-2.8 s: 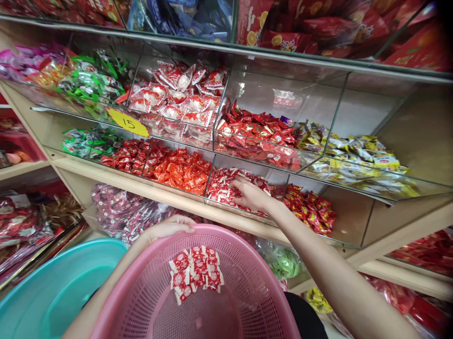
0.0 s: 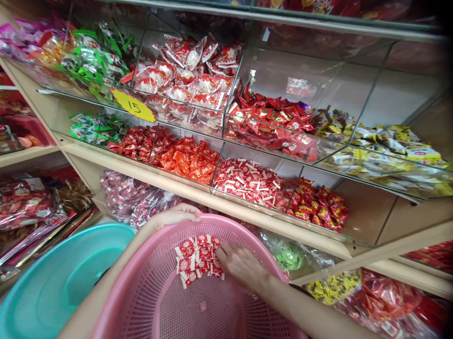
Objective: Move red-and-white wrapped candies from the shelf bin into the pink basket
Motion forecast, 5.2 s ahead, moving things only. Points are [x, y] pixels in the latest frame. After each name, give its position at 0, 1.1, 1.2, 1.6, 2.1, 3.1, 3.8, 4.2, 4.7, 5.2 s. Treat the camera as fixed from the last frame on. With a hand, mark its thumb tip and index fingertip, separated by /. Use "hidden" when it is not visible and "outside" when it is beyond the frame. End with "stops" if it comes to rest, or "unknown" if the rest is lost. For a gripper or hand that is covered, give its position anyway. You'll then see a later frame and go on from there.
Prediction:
right hand: [228, 257]/[221, 257] [223, 260]/[216, 262] [223, 261]/[215, 263] [226, 270]/[227, 253] [218, 270]/[221, 251] [217, 266]/[225, 250] [237, 283]/[239, 278] [235, 275]/[236, 278] [236, 276]/[234, 273] [252, 215]/[253, 219]

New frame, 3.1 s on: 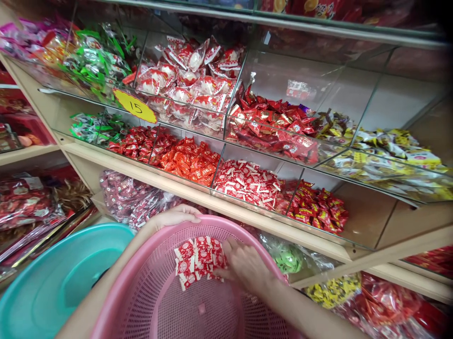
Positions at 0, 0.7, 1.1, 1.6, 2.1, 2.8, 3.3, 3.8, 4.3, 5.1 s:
red-and-white wrapped candy: hidden hidden hidden hidden hidden hidden hidden hidden [258, 174] [238, 217]
right hand: [216, 268]/[225, 251] [236, 286]/[238, 280] [234, 277]/[235, 280] [236, 278]/[234, 275] [252, 216]/[253, 221] [246, 178]/[256, 169] [246, 181]/[251, 169] [248, 180]/[250, 172] [249, 173]/[252, 172] [240, 216]/[236, 211]

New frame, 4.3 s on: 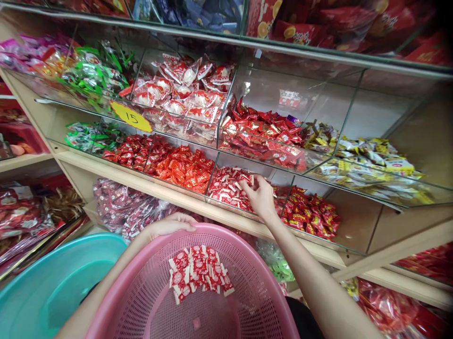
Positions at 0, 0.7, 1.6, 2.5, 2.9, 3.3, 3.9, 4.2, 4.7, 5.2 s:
pink plastic basket: [194, 290] [194, 296] [193, 301] stops
red-and-white wrapped candy: [252, 182] [233, 225] hidden [228, 272] [230, 262] [227, 260] [225, 270] stops
right hand: [243, 181]/[246, 180] [234, 224]/[231, 218] unknown

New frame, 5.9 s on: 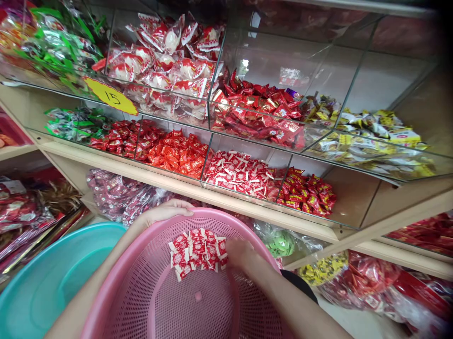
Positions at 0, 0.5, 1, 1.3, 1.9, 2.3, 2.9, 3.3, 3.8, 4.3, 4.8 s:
right hand: [229, 265]/[227, 254] [227, 253]/[228, 247] [219, 261]/[224, 249] [211, 262]/[209, 243] [224, 251]/[222, 246] [231, 259]/[225, 243] [233, 245]/[223, 234] [228, 252]/[220, 241] [225, 268]/[219, 244] [230, 271]/[220, 246] [230, 260]/[223, 246]

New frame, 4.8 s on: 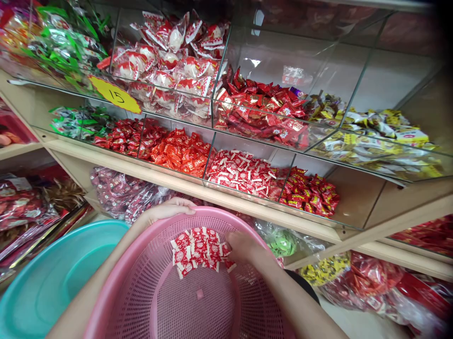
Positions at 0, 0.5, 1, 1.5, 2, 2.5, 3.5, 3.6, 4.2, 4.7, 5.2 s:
pink plastic basket: [195, 280] [195, 280] [194, 278] [196, 268] [198, 270] [199, 273] [197, 274] [197, 274] [197, 275] stops
red-and-white wrapped candy: hidden hidden hidden hidden [245, 175] [207, 232] [202, 242] [203, 242] [201, 222] [200, 220] [204, 220]
right hand: [231, 258]/[225, 245] [234, 271]/[229, 262] [221, 254]/[221, 253] [244, 179]/[244, 177] [245, 178]/[246, 175] [208, 235]/[209, 230] [202, 250]/[202, 242] [203, 253]/[203, 243] [203, 223]/[209, 232] [203, 223]/[207, 231] [208, 223]/[208, 228]

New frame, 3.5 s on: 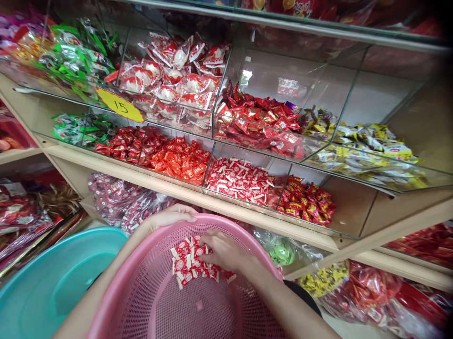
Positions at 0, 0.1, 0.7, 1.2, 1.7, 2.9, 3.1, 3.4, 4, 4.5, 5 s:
red-and-white wrapped candy: [200, 250] [201, 251] [200, 231] [200, 228] [203, 228] [199, 245] hidden hidden hidden hidden hidden
red-and-white wrapped candy: hidden hidden hidden hidden hidden hidden hidden hidden [253, 188] [237, 193] [195, 232]
right hand: [200, 260]/[200, 250] [201, 262]/[201, 252] [203, 231]/[208, 240] [202, 231]/[206, 239] [207, 231]/[207, 236] [202, 240]/[203, 239] [227, 205]/[225, 203] [250, 196]/[247, 190] [251, 191]/[251, 188] [232, 197]/[230, 193] [201, 236]/[197, 232]

